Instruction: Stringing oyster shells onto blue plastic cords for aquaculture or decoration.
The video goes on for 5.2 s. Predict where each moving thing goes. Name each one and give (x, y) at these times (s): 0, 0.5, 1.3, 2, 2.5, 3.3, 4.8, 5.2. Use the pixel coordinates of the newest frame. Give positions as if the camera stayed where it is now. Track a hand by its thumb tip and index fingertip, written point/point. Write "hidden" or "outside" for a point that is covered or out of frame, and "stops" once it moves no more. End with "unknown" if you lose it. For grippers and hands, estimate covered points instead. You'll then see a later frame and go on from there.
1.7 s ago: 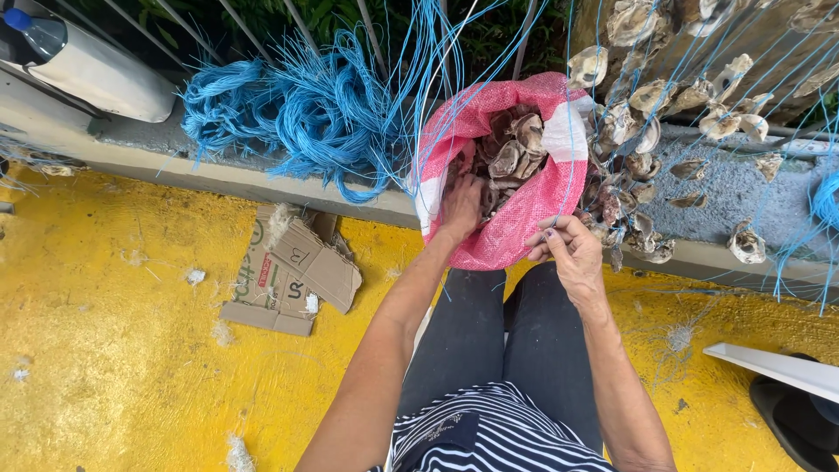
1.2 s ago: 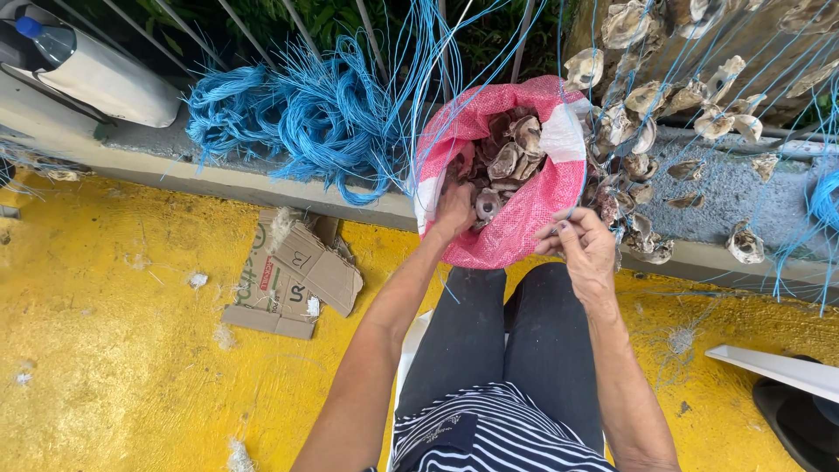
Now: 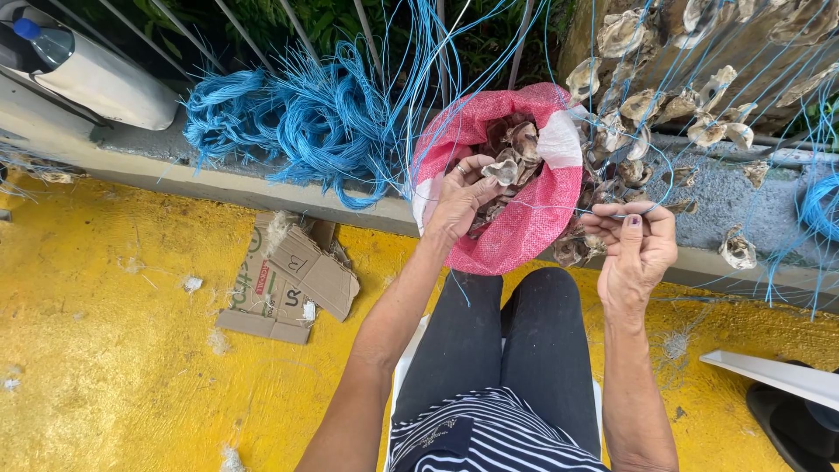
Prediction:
blue plastic cord: (629, 216) (626, 220) (583, 220) (528, 208) (535, 224) (590, 212) (591, 217) (585, 219)
white oval oyster shell: hidden hidden hidden hidden (472, 198) (476, 179) (484, 186) (483, 189)
left hand: (493, 177)/(488, 161) (482, 170)/(476, 165) (458, 214)/(456, 193) (462, 232)/(454, 221) (479, 213)/(480, 208) (485, 194)/(481, 163) (487, 192)/(486, 174) (484, 192)/(483, 173)
right hand: (633, 212)/(629, 207) (631, 216)/(628, 211) (574, 219)/(571, 214) (517, 230)/(508, 225) (535, 223)/(524, 217) (580, 208)/(569, 202) (579, 213)/(569, 205) (572, 215)/(561, 208)

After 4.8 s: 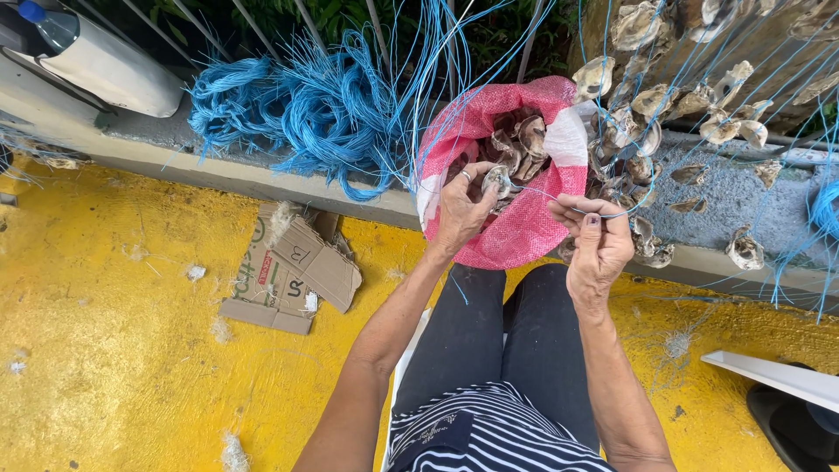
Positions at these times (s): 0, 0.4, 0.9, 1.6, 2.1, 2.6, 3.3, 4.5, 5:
blue plastic cord: (606, 216) (600, 218) (551, 229) (522, 224) (453, 225) (538, 171) (593, 92) (598, 71) outside
white oval oyster shell: (496, 181) (494, 185) (491, 222) (461, 282) (455, 289) (523, 220) (572, 174) outside outside
left hand: (498, 188)/(497, 169) (495, 188)/(494, 168) (492, 216)/(496, 212) (468, 268)/(466, 268) (466, 283)/(462, 281) (538, 211)/(546, 190) (592, 158)/(596, 155) outside outside
right hand: (593, 212)/(583, 204) (587, 214)/(575, 206) (533, 231)/(522, 225) (580, 194)/(585, 171) (526, 212)/(513, 196) (555, 238)/(545, 228) (640, 216)/(640, 183) (589, 169)/(578, 152) outside

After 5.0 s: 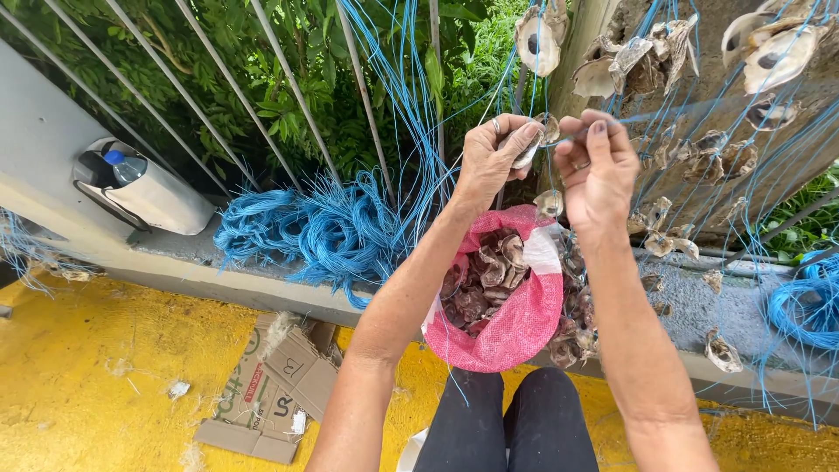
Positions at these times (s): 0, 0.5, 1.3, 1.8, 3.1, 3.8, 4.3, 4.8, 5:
blue plastic cord: (577, 134) (580, 119) (541, 112) (555, 120) (540, 230) (529, 236) (518, 249) stops
white oval oyster shell: (527, 147) (519, 150) (510, 145) (524, 143) (540, 159) (533, 160) (513, 148) stops
left hand: (534, 127)/(540, 129) (527, 130)/(536, 134) (528, 128)/(526, 124) (544, 136)/(535, 133) (538, 149)/(552, 131) (547, 137)/(554, 139) (494, 230)/(500, 243) (438, 283)/(445, 257) (438, 283)/(451, 261)
right hand: (599, 123)/(587, 116) (572, 125)/(564, 114) (547, 116)/(552, 106) (556, 125)/(560, 122) (543, 325)/(530, 317) (524, 331)/(514, 323) (515, 343)/(508, 335) (512, 367)/(504, 363) (515, 372)/(507, 366)

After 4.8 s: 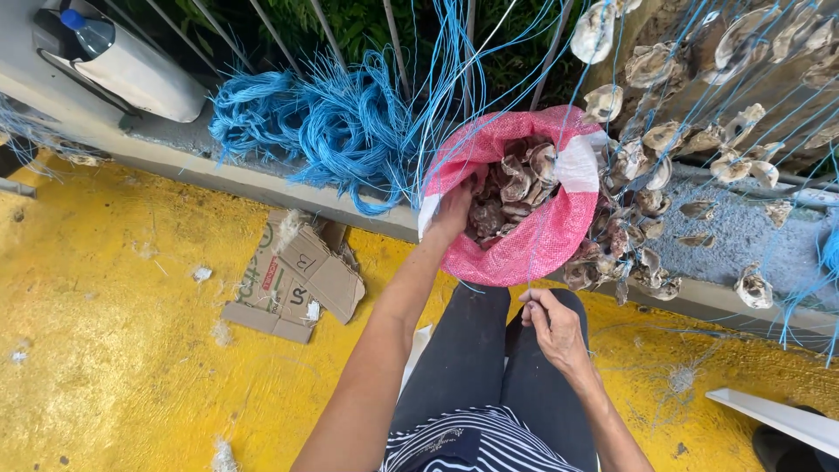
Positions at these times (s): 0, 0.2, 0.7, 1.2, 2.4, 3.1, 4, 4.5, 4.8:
blue plastic cord: (552, 177) (555, 175) (555, 182) (560, 190) (674, 195) (655, 203) (524, 189) (573, 142) (584, 152)
white oyster shell with dark spot: hidden hidden (478, 183) (503, 181) (514, 206) (518, 209) (536, 246) (557, 210) (565, 221)
left hand: (460, 201)/(470, 172) (460, 202)/(476, 177) (497, 189)/(484, 180) (505, 189)/(509, 161) (518, 204)/(513, 185) (519, 203)/(514, 178) (549, 229)/(566, 226) (570, 180)/(587, 189) (581, 200)/(586, 207)
right hand: (533, 302)/(524, 297) (535, 307)/(527, 301) (555, 308)/(549, 300) (560, 314)/(552, 308) (632, 241)/(634, 230) (621, 247)/(621, 239) (582, 279)/(574, 270) (628, 308)/(625, 298) (636, 294)/(653, 265)

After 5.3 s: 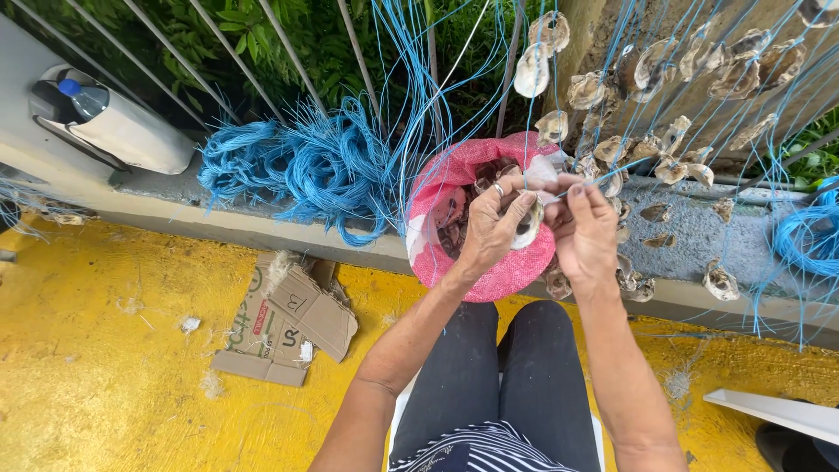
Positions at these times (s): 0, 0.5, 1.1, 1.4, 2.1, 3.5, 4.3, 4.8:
blue plastic cord: (566, 191) (540, 134) (546, 167) (561, 178) (536, 222) (514, 228) (493, 221) (496, 226)
white oyster shell with dark spot: (524, 223) (514, 191) (528, 200) (527, 194) (540, 205) (517, 197) (499, 153) (499, 153)
left hand: (533, 195)/(540, 190) (528, 192)/(518, 170) (535, 196)/(535, 184) (542, 189)/(528, 174) (540, 185)/(547, 162) (523, 178)/(520, 164) (451, 246)/(444, 239) (453, 230)/(430, 226)
right hand: (572, 189)/(561, 182) (540, 159)/(526, 148) (541, 183)/(540, 176) (574, 204)/(573, 206) (527, 288)/(512, 274) (513, 305)/(504, 299) (485, 265)/(474, 265) (493, 269)/(483, 270)

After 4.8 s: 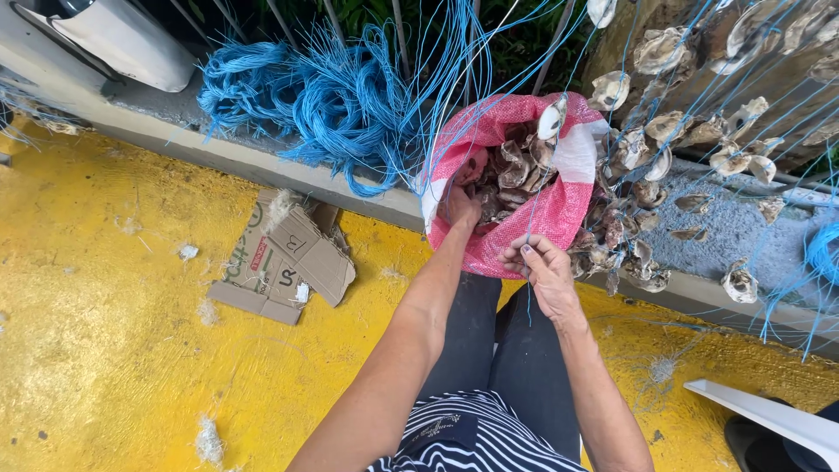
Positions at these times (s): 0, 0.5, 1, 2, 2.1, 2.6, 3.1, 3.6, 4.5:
blue plastic cord: (537, 199) (541, 205) (568, 199) (564, 201) (564, 200) (574, 200) (569, 200) (562, 200) (569, 197)
left hand: (482, 192)/(458, 184) (482, 191)/(474, 173) (504, 177)/(505, 177) (515, 179)/(519, 178) (509, 176)/(520, 158) (518, 161)/(517, 156) (468, 216)/(468, 208) (470, 211)/(471, 196) (468, 216)/(470, 215)
right hand: (525, 246)/(515, 245) (532, 247)/(521, 244) (551, 241)/(541, 235) (558, 244)/(546, 238) (559, 244)/(547, 239) (564, 246)/(552, 240) (557, 247)/(545, 240) stops

